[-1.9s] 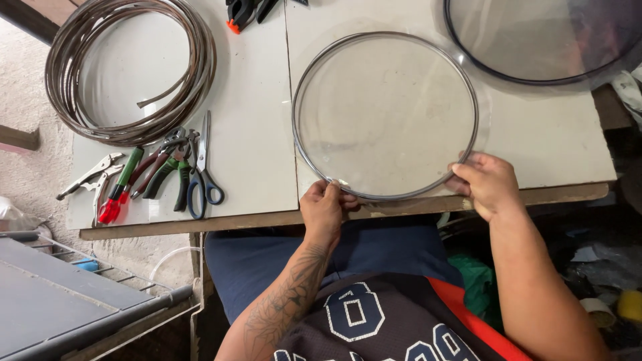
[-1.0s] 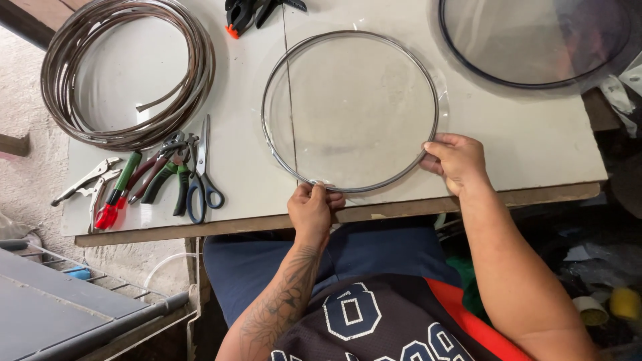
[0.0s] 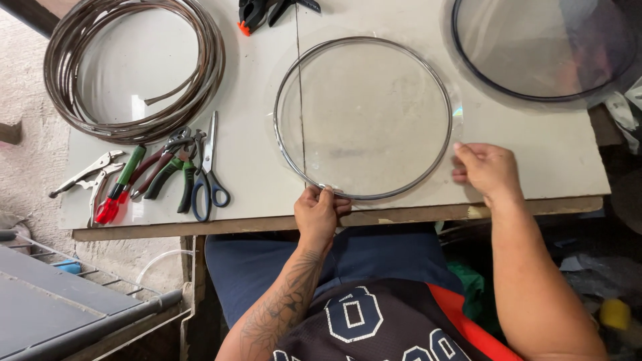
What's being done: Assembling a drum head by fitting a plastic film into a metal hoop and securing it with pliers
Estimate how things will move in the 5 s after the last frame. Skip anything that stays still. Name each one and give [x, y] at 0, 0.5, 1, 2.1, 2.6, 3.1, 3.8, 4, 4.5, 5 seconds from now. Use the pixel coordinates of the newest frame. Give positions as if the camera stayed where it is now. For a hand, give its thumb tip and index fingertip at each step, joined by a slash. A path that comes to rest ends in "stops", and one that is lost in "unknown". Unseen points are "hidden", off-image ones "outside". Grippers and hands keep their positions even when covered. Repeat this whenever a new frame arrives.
silver metal hoop: [363, 118] [361, 115] [368, 116] [374, 116] [374, 115] [377, 116] [383, 115] [385, 115] [383, 117] [378, 113]
thin metal wire ring: [363, 117] [361, 115] [368, 115] [374, 115] [374, 114] [377, 112] [383, 113] [385, 113] [383, 115] [378, 112]
clear plastic film: [365, 118] [362, 115] [369, 116] [374, 116] [375, 115] [378, 115] [385, 114] [387, 115] [385, 117] [380, 113]
left hand: [328, 188]/[332, 191] [330, 187]/[334, 190] [335, 186]/[339, 190] [345, 188]/[350, 193] [341, 188]/[345, 194] [329, 199]/[334, 193] [193, 192]/[181, 185] [202, 157]/[190, 145] [168, 154]/[156, 148] [96, 201]/[88, 179]
right hand: [455, 144]/[459, 150] [371, 223]/[373, 229] [354, 191]/[350, 217] [355, 187]/[355, 200] [356, 190]/[356, 203] [362, 187]/[362, 201] [370, 186]/[372, 200] stops

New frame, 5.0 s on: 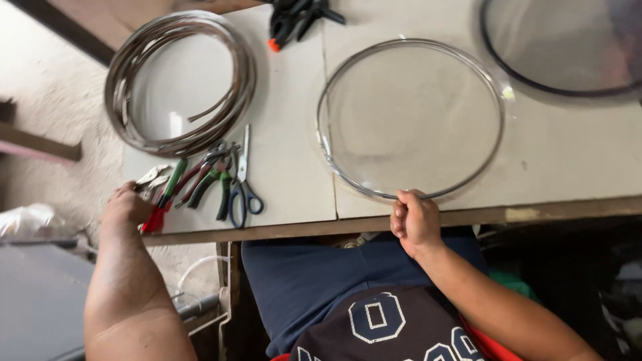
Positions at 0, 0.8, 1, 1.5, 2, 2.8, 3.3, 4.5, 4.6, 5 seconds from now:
silver metal hoop: [410, 119] [414, 115] [413, 109] [407, 92] [409, 93] [410, 92] [410, 95] [412, 98] stops
thin metal wire ring: [410, 118] [414, 114] [413, 108] [407, 91] [409, 91] [410, 89] [410, 93] [411, 90] [411, 92] [405, 97]
clear plastic film: [412, 119] [416, 115] [414, 109] [408, 92] [410, 93] [412, 92] [411, 95] [414, 96] [413, 97] [408, 99]
silver locking pliers: [146, 182] [128, 184] [88, 178] [279, 262] [339, 266] [382, 214] [386, 244] [395, 206] stops
left hand: [152, 209]/[145, 190] [146, 206]/[126, 189] [113, 197]/[84, 180] [280, 284]/[299, 263] [344, 305]/[364, 263] [395, 238]/[400, 226] [392, 299]/[396, 233] [404, 252]/[392, 198] stops
right hand: [400, 194]/[406, 207] [400, 188]/[405, 202] [401, 179]/[406, 192] [397, 158]/[399, 172] [395, 159]/[397, 170] [398, 158]/[401, 172] [399, 161]/[405, 176] [400, 162]/[401, 178] stops

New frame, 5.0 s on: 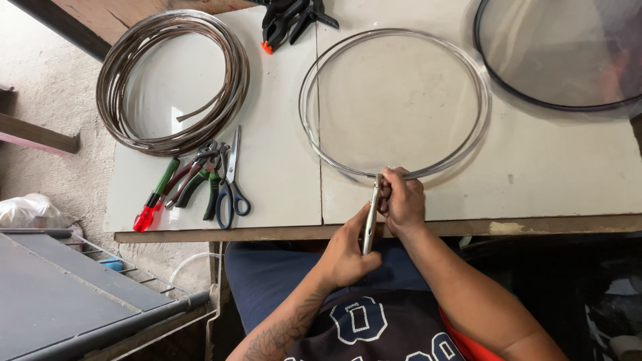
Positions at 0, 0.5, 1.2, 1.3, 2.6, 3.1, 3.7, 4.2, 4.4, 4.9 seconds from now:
thin metal wire ring: [390, 102] [375, 104] [375, 105] [376, 104] [392, 58] [386, 100] [433, 57] [391, 96] [397, 95] [383, 99]
clear plastic film: [393, 104] [380, 106] [379, 107] [380, 105] [402, 70] [390, 102] [429, 69] [398, 99] [398, 98] [388, 102]
silver locking pliers: [371, 214] [349, 227] [290, 194] stops
left hand: [379, 257]/[374, 201] [358, 258]/[351, 223] [368, 195]/[362, 191] [366, 179]/[364, 183] [365, 140]/[363, 146] [361, 163]/[358, 170] [378, 143]/[372, 154] [367, 156]/[362, 164] [363, 153]/[359, 161] [363, 164]/[357, 171]

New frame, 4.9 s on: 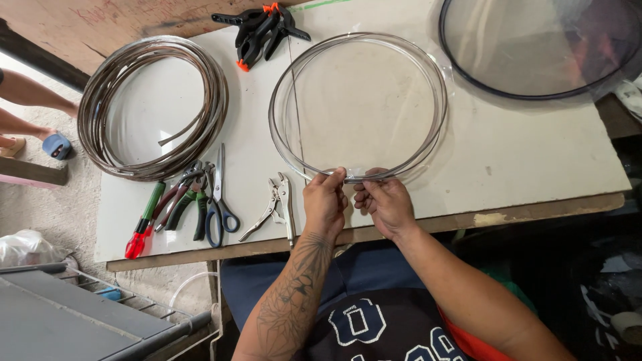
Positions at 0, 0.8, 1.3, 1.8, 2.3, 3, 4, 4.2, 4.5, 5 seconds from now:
silver metal hoop: [361, 108] [355, 112] [349, 111] [341, 116] [362, 125] [365, 129] [364, 121] stops
thin metal wire ring: [357, 105] [352, 109] [344, 108] [339, 114] [364, 120] [364, 110] [355, 118] [357, 119] [356, 122] [362, 120]
clear plastic film: [362, 107] [358, 110] [351, 110] [343, 115] [368, 123] [373, 123] [364, 120] stops
left hand: [344, 170]/[339, 177] [346, 174]/[344, 183] [347, 174]/[346, 183] [343, 178]/[342, 184] [349, 187]/[348, 191] [349, 189]/[348, 191] [345, 186]/[345, 188] [347, 188]/[346, 190] stops
right hand: [365, 179]/[365, 175] [365, 186]/[370, 175] [367, 180]/[367, 174] [433, 149]/[427, 154] [430, 163]/[427, 158] [419, 180]/[424, 169] [421, 181]/[425, 190] [399, 198]/[403, 178] [364, 203]/[364, 178] [365, 202]/[366, 185]

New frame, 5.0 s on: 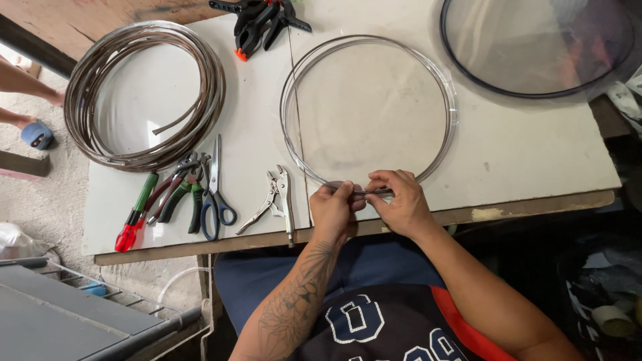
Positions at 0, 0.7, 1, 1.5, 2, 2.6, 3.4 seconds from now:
left hand: [350, 182]/[351, 186] [347, 182]/[349, 189] [346, 182]/[347, 189] [350, 180]/[349, 188] [349, 181]/[350, 189] [354, 196]/[348, 189] [351, 194]/[348, 196]
right hand: [367, 196]/[370, 178] [442, 106]/[455, 103] [444, 109]/[456, 105] [368, 196]/[363, 190] [368, 194]/[370, 189] [366, 189]/[379, 196] [365, 189]/[374, 193]

